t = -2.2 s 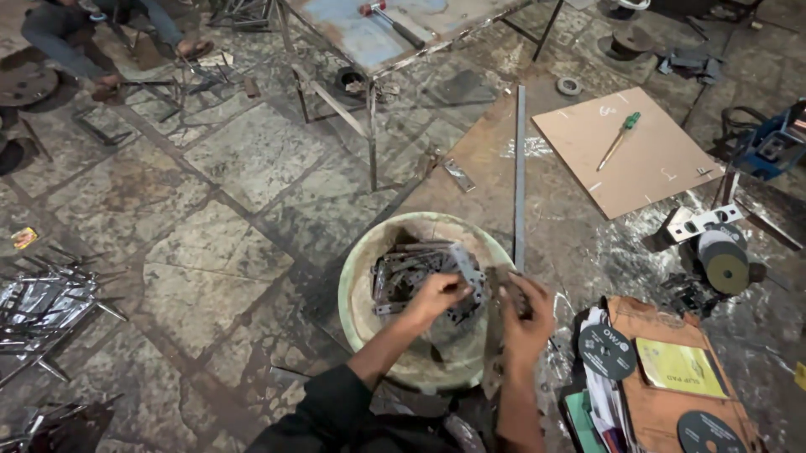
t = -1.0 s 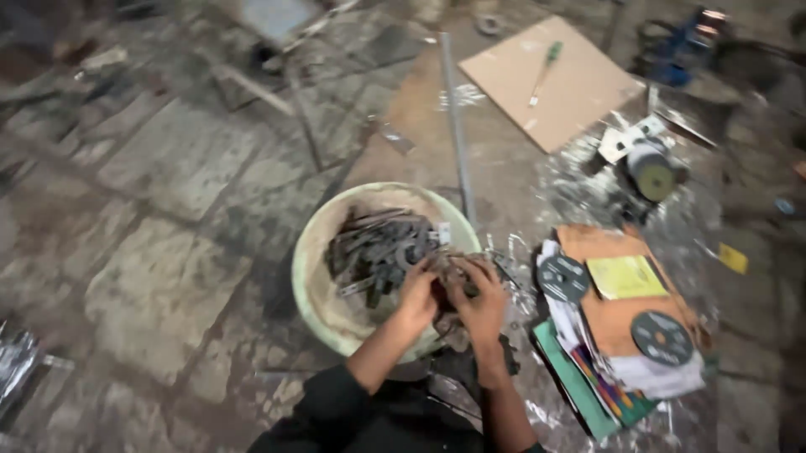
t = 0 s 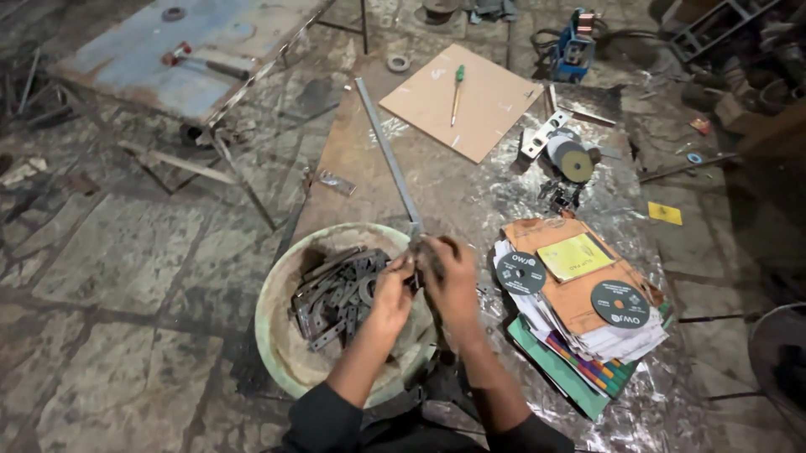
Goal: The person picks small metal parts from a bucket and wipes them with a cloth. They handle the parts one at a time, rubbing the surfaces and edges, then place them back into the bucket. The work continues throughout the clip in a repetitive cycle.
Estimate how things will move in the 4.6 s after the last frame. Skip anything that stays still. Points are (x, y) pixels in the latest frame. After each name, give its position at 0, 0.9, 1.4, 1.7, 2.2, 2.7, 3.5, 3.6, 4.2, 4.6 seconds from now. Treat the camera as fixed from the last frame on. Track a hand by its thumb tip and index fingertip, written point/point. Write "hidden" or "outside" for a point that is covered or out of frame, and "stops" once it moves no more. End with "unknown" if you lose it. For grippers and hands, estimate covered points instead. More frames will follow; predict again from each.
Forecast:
dirty brown cloth: (429, 267) (420, 260) (421, 260) (426, 261) (422, 290) (428, 310) (439, 308) (427, 297) (415, 298) (415, 297)
flat metal strip with holes: (416, 244) (408, 235) (407, 229) (412, 256) (417, 255) (402, 271) (399, 280) (402, 276) (400, 261) (405, 259)
left hand: (411, 262)/(417, 248) (403, 260)/(407, 241) (406, 248)/(409, 236) (409, 256)/(414, 245) (417, 282)/(420, 264) (402, 281)/(398, 256) (395, 281)/(407, 265) (395, 277)/(407, 266) (398, 279)/(404, 261) (407, 285)/(414, 268)
right hand: (426, 258)/(431, 237) (422, 263)/(416, 245) (421, 272)/(414, 248) (428, 265)/(422, 245) (424, 294)/(422, 276) (429, 310)/(423, 284) (443, 296)/(442, 268) (428, 301)/(425, 272) (411, 304)/(407, 281) (416, 300)/(410, 276)

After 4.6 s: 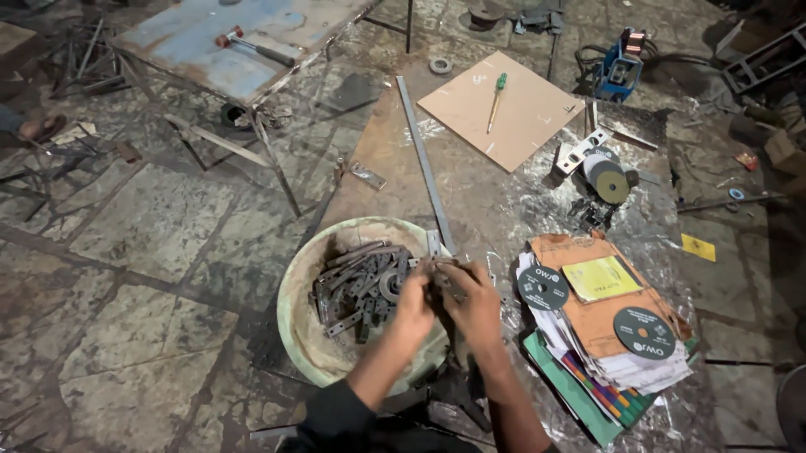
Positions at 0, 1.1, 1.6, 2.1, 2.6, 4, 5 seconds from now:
dirty brown cloth: (445, 284) (458, 259) (455, 263) (464, 300) (565, 415) (482, 405) (430, 293)
flat metal strip with holes: (435, 249) (448, 244) (449, 275) (448, 260) (491, 287) stops
left hand: (434, 275)/(442, 259) (437, 260)/(444, 244) (441, 283)/(446, 260) (441, 273)/(443, 261) (499, 299)/(500, 288) (413, 289)/(404, 280) (419, 287)/(422, 273)
right hand: (445, 288)/(443, 263) (454, 268)/(456, 239) (455, 264)/(455, 241) (465, 298)/(462, 276) (661, 432)/(648, 405) (516, 392)/(522, 369) (421, 294)/(416, 273)

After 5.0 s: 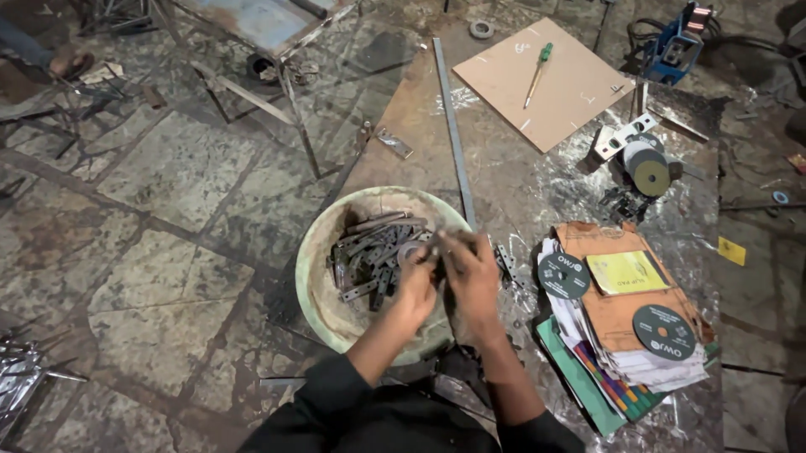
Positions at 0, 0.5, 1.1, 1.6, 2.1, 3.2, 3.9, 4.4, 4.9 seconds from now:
dirty brown cloth: (451, 258) (454, 258) (449, 273) (466, 243) (460, 249) (471, 287) (468, 232) (473, 233) (461, 251)
flat metal strip with holes: (433, 250) (440, 254) (430, 246) (443, 270) (440, 260) (440, 232) (449, 239) (453, 248) (446, 228)
left hand: (437, 254)/(441, 241) (442, 255)/(446, 236) (426, 254)/(433, 244) (438, 264)/(446, 252) (440, 257)/(445, 241) (432, 233)/(435, 217) (448, 248)/(455, 227) (453, 245)/(460, 235) (445, 245)/(449, 227)
right hand: (441, 259)/(438, 237) (453, 255)/(454, 233) (448, 271)/(442, 246) (461, 252)/(457, 228) (458, 248)/(456, 229) (467, 276)/(458, 254) (462, 236)/(462, 215) (475, 240)/(471, 219) (470, 255)/(458, 231)

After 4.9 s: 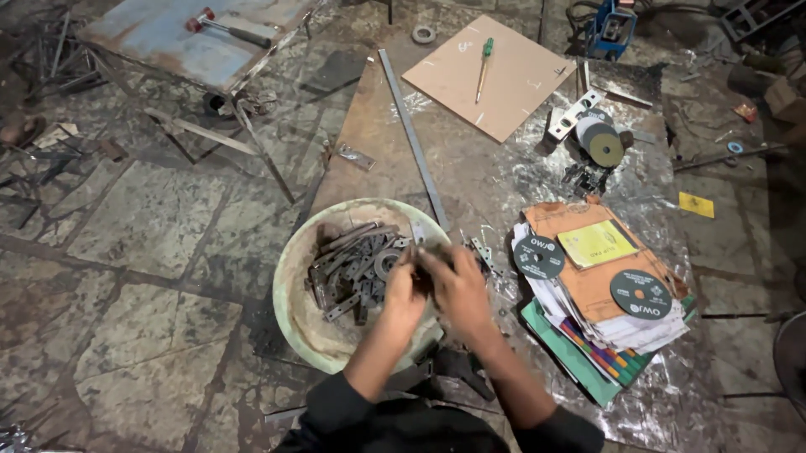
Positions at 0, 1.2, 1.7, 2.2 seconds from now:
dirty brown cloth: (431, 267) (451, 246) (445, 266) (453, 285)
left hand: (419, 259)/(421, 240) (419, 237)/(421, 220) (421, 239)/(424, 227) (401, 236)/(407, 229)
right hand: (441, 269)/(425, 248) (447, 244)/(444, 225) (454, 221)/(455, 204) (477, 268)/(472, 252)

